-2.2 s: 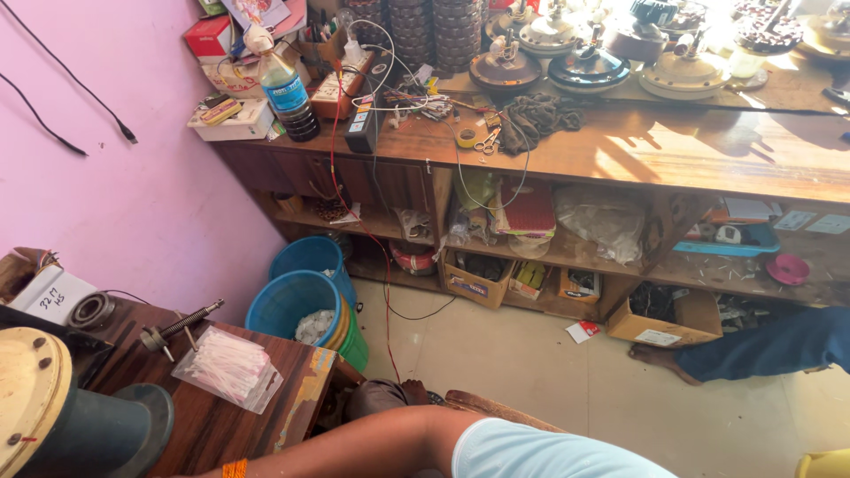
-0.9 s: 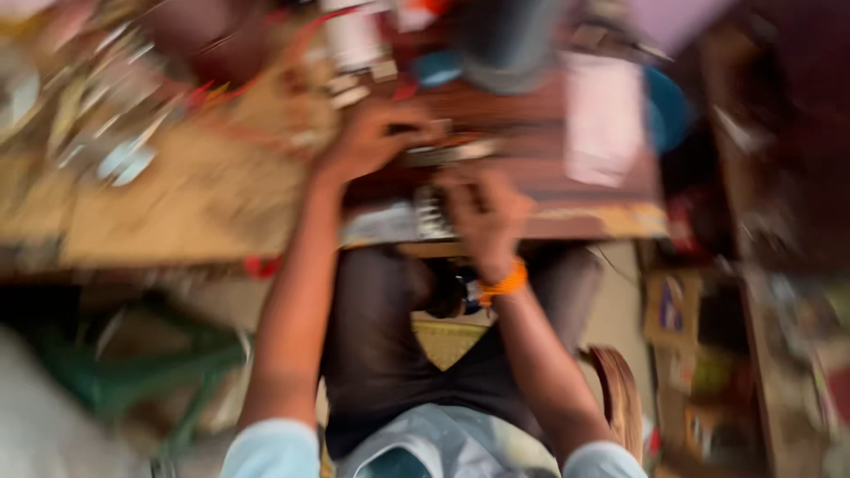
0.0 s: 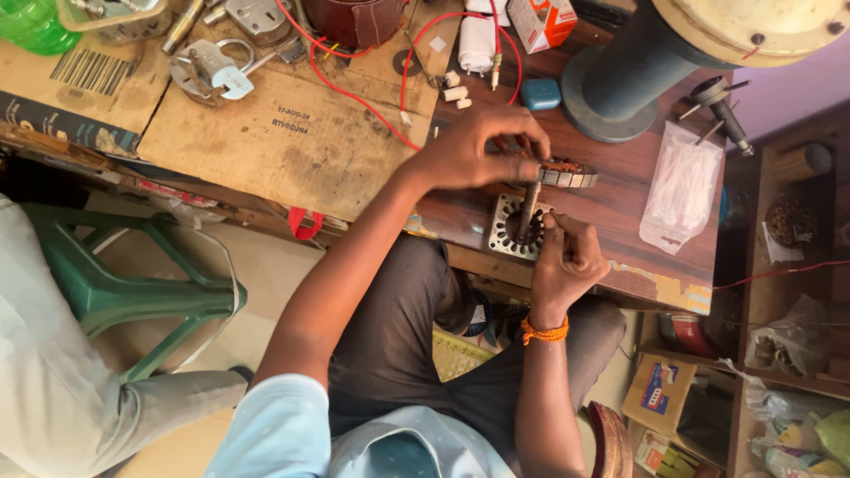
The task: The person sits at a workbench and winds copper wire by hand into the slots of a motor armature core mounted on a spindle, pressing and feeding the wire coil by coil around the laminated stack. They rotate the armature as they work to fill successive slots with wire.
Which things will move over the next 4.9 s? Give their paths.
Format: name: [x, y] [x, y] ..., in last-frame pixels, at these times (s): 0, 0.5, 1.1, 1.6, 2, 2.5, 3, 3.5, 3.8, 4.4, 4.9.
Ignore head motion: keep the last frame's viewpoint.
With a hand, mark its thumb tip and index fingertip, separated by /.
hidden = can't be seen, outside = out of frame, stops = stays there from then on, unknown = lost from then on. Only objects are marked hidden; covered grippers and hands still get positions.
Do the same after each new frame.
thin copper winding wire: [550, 214] [562, 214] [594, 183] [570, 139] [580, 135] [556, 190] [544, 217] [590, 200] [592, 177] [589, 130] [551, 193]
left hand: [537, 180]/[542, 157] [551, 191]/[551, 156] [553, 196]/[558, 162] [561, 192]/[550, 165] [557, 156]/[566, 146] [553, 165]/[563, 162] [550, 201]/[549, 160] [552, 192]/[549, 160] [551, 194]/[547, 163] [578, 154]/[576, 137] [543, 163]/[554, 160]
right hand: [552, 214]/[556, 220] [565, 215]/[565, 214] [597, 181]/[602, 186] [577, 138]/[579, 132] [582, 136]/[596, 132] [560, 191]/[572, 191] [550, 219]/[554, 219] [598, 203]/[600, 200] [597, 173]/[604, 174] [589, 130]/[606, 128] [552, 196]/[560, 191]

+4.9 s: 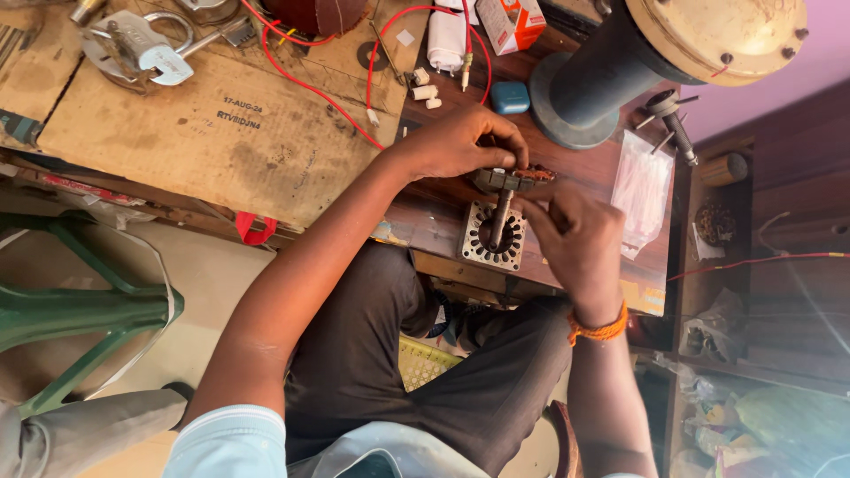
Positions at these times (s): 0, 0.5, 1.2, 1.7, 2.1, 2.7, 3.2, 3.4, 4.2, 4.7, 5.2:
thin copper winding wire: [517, 198] [527, 230] [561, 163] [544, 137] [514, 176] [518, 224] [553, 189] [559, 168] [538, 166] [501, 230] [562, 219]
left hand: [509, 167]/[518, 164] [519, 206]/[527, 167] [521, 199]/[525, 165] [538, 159]/[534, 132] [508, 164]/[514, 161] [522, 203]/[530, 164] [516, 200]/[530, 166] [519, 199]/[528, 167] [523, 162]/[534, 159] [521, 168]/[528, 162] [527, 203]/[542, 172]
right hand: [520, 201]/[527, 196] [533, 233]/[534, 230] [563, 161]/[572, 166] [546, 137]/[562, 140] [522, 182]/[535, 176] [527, 228]/[527, 224] [563, 194]/[567, 191] [565, 168]/[568, 166] [545, 165]/[555, 159] [508, 229]/[512, 223] [565, 222]/[569, 218]

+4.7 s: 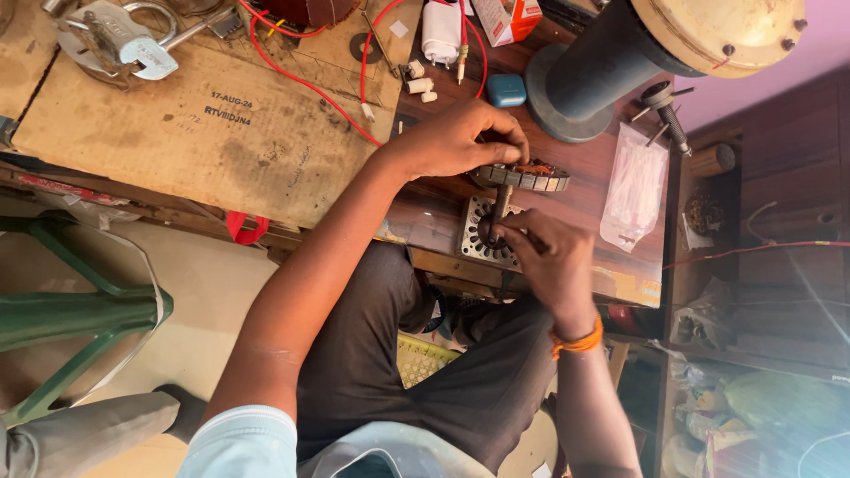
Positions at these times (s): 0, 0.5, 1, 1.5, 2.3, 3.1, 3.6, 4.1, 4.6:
round laminated armature core on spindle: [522, 177] [524, 179] [520, 177] [517, 180] [514, 176] [504, 175] [503, 173] [492, 176] [489, 173]
thin copper winding wire: [498, 224] [558, 212] [561, 162] [547, 132] [486, 209] [532, 187] [527, 139] [513, 133] [483, 188]
left hand: [517, 162]/[524, 156] [523, 197]/[539, 166] [518, 194]/[539, 153] [548, 155]/[542, 104] [507, 166]/[515, 156] [502, 193]/[515, 161] [521, 161]/[513, 110] [511, 160]/[507, 146] [482, 162]/[489, 158]
right hand: [505, 224]/[509, 218] [561, 215]/[566, 211] [567, 161]/[573, 161] [550, 134]/[560, 135] [494, 210]/[501, 205] [540, 189]/[546, 189] [529, 142]/[538, 135] [521, 132]/[533, 127] [488, 191]/[504, 187]

